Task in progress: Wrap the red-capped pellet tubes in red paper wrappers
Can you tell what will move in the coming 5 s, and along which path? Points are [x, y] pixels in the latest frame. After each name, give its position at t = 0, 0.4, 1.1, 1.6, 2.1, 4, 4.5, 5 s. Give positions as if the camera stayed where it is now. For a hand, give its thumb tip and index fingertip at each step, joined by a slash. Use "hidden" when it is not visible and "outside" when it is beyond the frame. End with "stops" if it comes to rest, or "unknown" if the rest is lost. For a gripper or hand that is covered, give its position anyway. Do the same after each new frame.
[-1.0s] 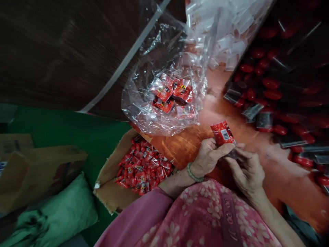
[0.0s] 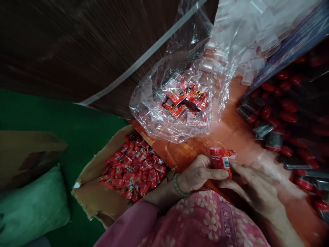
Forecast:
red-capped pellet tube: [221, 165] [201, 165] hidden hidden hidden hidden hidden hidden
red printed wrapper: [221, 162] [200, 162] hidden hidden hidden hidden hidden hidden
clear plastic bag of red wrappers: [181, 96] [181, 96] [181, 96] [180, 99] [184, 104] [182, 100] [170, 96] [170, 96]
red printed wrapper: [231, 154] [231, 154] [231, 154] [231, 154] [231, 154] [231, 154] [242, 169] [245, 163]
left hand: [230, 176]/[232, 172] [212, 177]/[221, 171] [139, 164]/[132, 167] [182, 145]/[186, 134] [192, 144]/[190, 139] [171, 127]/[173, 129] [196, 160]/[200, 150] [221, 165]/[232, 161]
right hand: [224, 181]/[228, 164] [217, 180]/[204, 165] [194, 149]/[200, 147] [209, 115]/[211, 93] [206, 111]/[212, 108] [207, 103]/[208, 102] [233, 160]/[229, 148] [231, 169]/[224, 161]

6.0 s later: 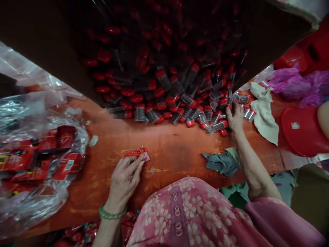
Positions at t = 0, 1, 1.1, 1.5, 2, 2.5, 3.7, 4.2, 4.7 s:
red printed wrapper: [138, 154] [137, 153] [136, 154] [137, 154] [137, 154] [136, 156] [139, 157] [142, 175] [150, 181]
red-capped pellet tube: hidden hidden hidden hidden hidden hidden hidden [154, 170] [161, 176]
bunch of red-capped pellet tubes: [226, 118] [191, 143] [191, 143] [196, 139] [193, 141] [190, 146] [195, 143] [174, 150] [174, 150]
left hand: [141, 163]/[146, 157] [138, 160]/[140, 160] [138, 160]/[140, 160] [138, 160]/[140, 159] [137, 162]/[141, 158] [137, 161]/[137, 160] [142, 161]/[143, 162] [146, 178]/[143, 175] [157, 182]/[154, 179]
right hand: [227, 108]/[232, 103] [231, 95]/[229, 93] [231, 97]/[228, 95] [224, 118]/[221, 112] [231, 103]/[235, 98] [214, 123]/[211, 116] [207, 129]/[203, 118] [154, 179]/[145, 167] [157, 186]/[151, 182]

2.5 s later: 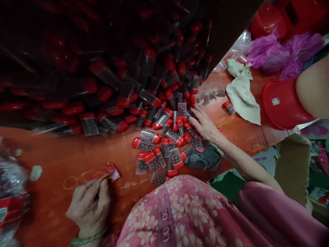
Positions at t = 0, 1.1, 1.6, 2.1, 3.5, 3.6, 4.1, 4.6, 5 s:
red printed wrapper: [104, 173] [103, 177] [97, 207] [113, 208] [115, 196] [115, 195] [119, 194] [115, 193] [108, 196]
red-capped pellet tube: hidden hidden [102, 205] [124, 201] [126, 184] [128, 185] [134, 183] [126, 182] [110, 176]
bunch of red-capped pellet tubes: [170, 145] [172, 144] [144, 157] stops
left hand: [106, 178]/[107, 178] [108, 181]/[111, 180] [104, 208]/[99, 207] [122, 206]/[120, 203] [121, 194]/[126, 187] [119, 193]/[126, 188] [121, 192]/[128, 188] [117, 191]/[126, 186] [100, 194]/[107, 189]
right hand: [190, 117]/[188, 108] [179, 128]/[175, 114] [104, 216]/[90, 204] [118, 216]/[116, 208] [119, 202]/[126, 185] [120, 201]/[126, 186] [128, 197]/[134, 188] [119, 198]/[120, 185] [98, 183]/[108, 167]

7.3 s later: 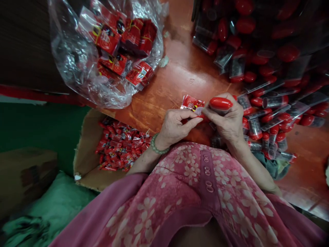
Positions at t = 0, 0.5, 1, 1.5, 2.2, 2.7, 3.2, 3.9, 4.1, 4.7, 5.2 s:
red printed wrapper: [199, 116] [198, 116] [195, 115] [199, 118] [194, 121] [194, 123] [195, 123] [196, 125] [194, 125] [196, 128] [197, 124]
red-capped pellet tube: [220, 107] [214, 110] [225, 105] [228, 107] [214, 123] [213, 123] [213, 124] [213, 124] [212, 124] [212, 122] [214, 121]
left hand: [203, 120]/[201, 123] [203, 119]/[200, 122] [202, 118]/[201, 121] [202, 119]/[197, 115] [203, 124]/[201, 122] [201, 126]/[202, 127] [201, 124]/[202, 128] [202, 121]/[195, 129] [202, 121]/[194, 129] [201, 121]/[192, 133] [205, 122]/[197, 127]
right hand: [200, 110]/[210, 107] [197, 115]/[206, 110] [206, 112]/[211, 108] [223, 114]/[216, 107] [208, 132]/[197, 123] [208, 130]/[199, 126] [207, 131]/[199, 125] [209, 132]/[199, 123] [209, 132]/[199, 123] [206, 128]/[199, 123] [209, 124]/[203, 119]

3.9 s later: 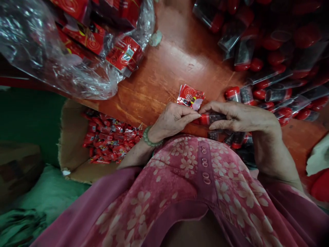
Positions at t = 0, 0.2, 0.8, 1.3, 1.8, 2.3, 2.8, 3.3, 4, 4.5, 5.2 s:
red printed wrapper: [194, 119] [192, 120] [195, 123] [196, 118] [191, 103] [193, 105] [191, 85] [188, 79] [188, 71] [182, 65] [192, 74]
red-capped pellet tube: [213, 119] [212, 118] [214, 118] [215, 116] [214, 106] [214, 111] [214, 102] [209, 100] [208, 96] [203, 94] [209, 94]
left hand: [201, 115]/[193, 123] [202, 116]/[193, 124] [201, 116]/[190, 128] [205, 117]/[196, 122] [205, 109]/[202, 103] [204, 108]/[203, 107] [205, 94]/[204, 100] [211, 89]/[208, 91] [208, 90]/[207, 89] [202, 81]/[198, 80] [212, 88]/[210, 84]
right hand: [209, 128]/[198, 117] [209, 128]/[198, 117] [207, 124]/[199, 117] [210, 120]/[203, 113] [211, 102]/[205, 100] [213, 106]/[206, 102] [204, 105]/[208, 93] [205, 107]/[208, 99] [202, 106]/[201, 97] [198, 103]/[200, 94] [208, 104]/[204, 93]

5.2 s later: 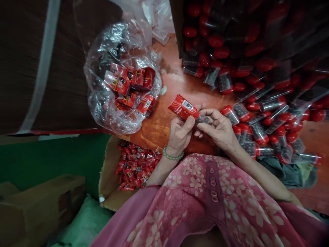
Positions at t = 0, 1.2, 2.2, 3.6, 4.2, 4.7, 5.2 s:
red printed wrapper: [184, 109] [181, 137] [192, 148] [195, 147] [198, 146] [199, 150] [198, 151]
red-capped pellet tube: [199, 118] [178, 137] [191, 147] [195, 146] [198, 144] [199, 149] [198, 149]
left hand: [195, 116]/[200, 111] [186, 138]/[195, 137] [199, 152]/[204, 156] [197, 146]/[205, 158] [205, 150]/[207, 158] [208, 154]/[210, 161] [204, 149]/[204, 159]
right hand: [198, 125]/[198, 117] [187, 149]/[195, 140] [189, 148]/[182, 140] [194, 138]/[197, 139] [195, 142]/[196, 138] [197, 148]/[196, 146] [198, 145]/[195, 146]

